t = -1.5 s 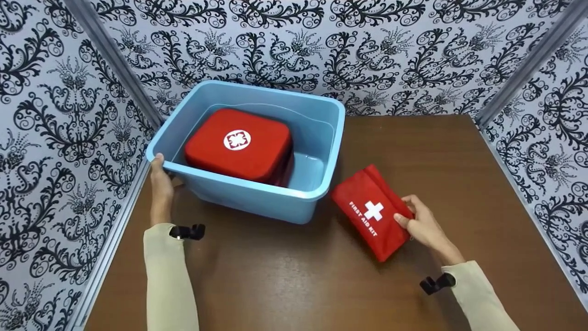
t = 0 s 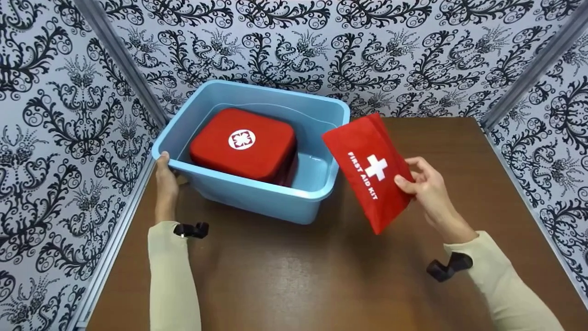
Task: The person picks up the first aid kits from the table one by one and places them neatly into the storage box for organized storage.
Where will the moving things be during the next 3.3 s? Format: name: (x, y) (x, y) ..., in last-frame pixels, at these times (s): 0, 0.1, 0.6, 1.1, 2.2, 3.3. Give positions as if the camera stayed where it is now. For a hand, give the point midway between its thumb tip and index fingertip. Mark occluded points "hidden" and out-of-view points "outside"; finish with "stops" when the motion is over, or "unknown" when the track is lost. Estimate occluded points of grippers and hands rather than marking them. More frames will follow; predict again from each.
red soft first aid kit pouch: (370, 172) (364, 170) (335, 155) (295, 147) (248, 139) (243, 139)
right hand: (397, 173) (391, 171) (363, 153) (325, 143) (270, 127) (267, 130)

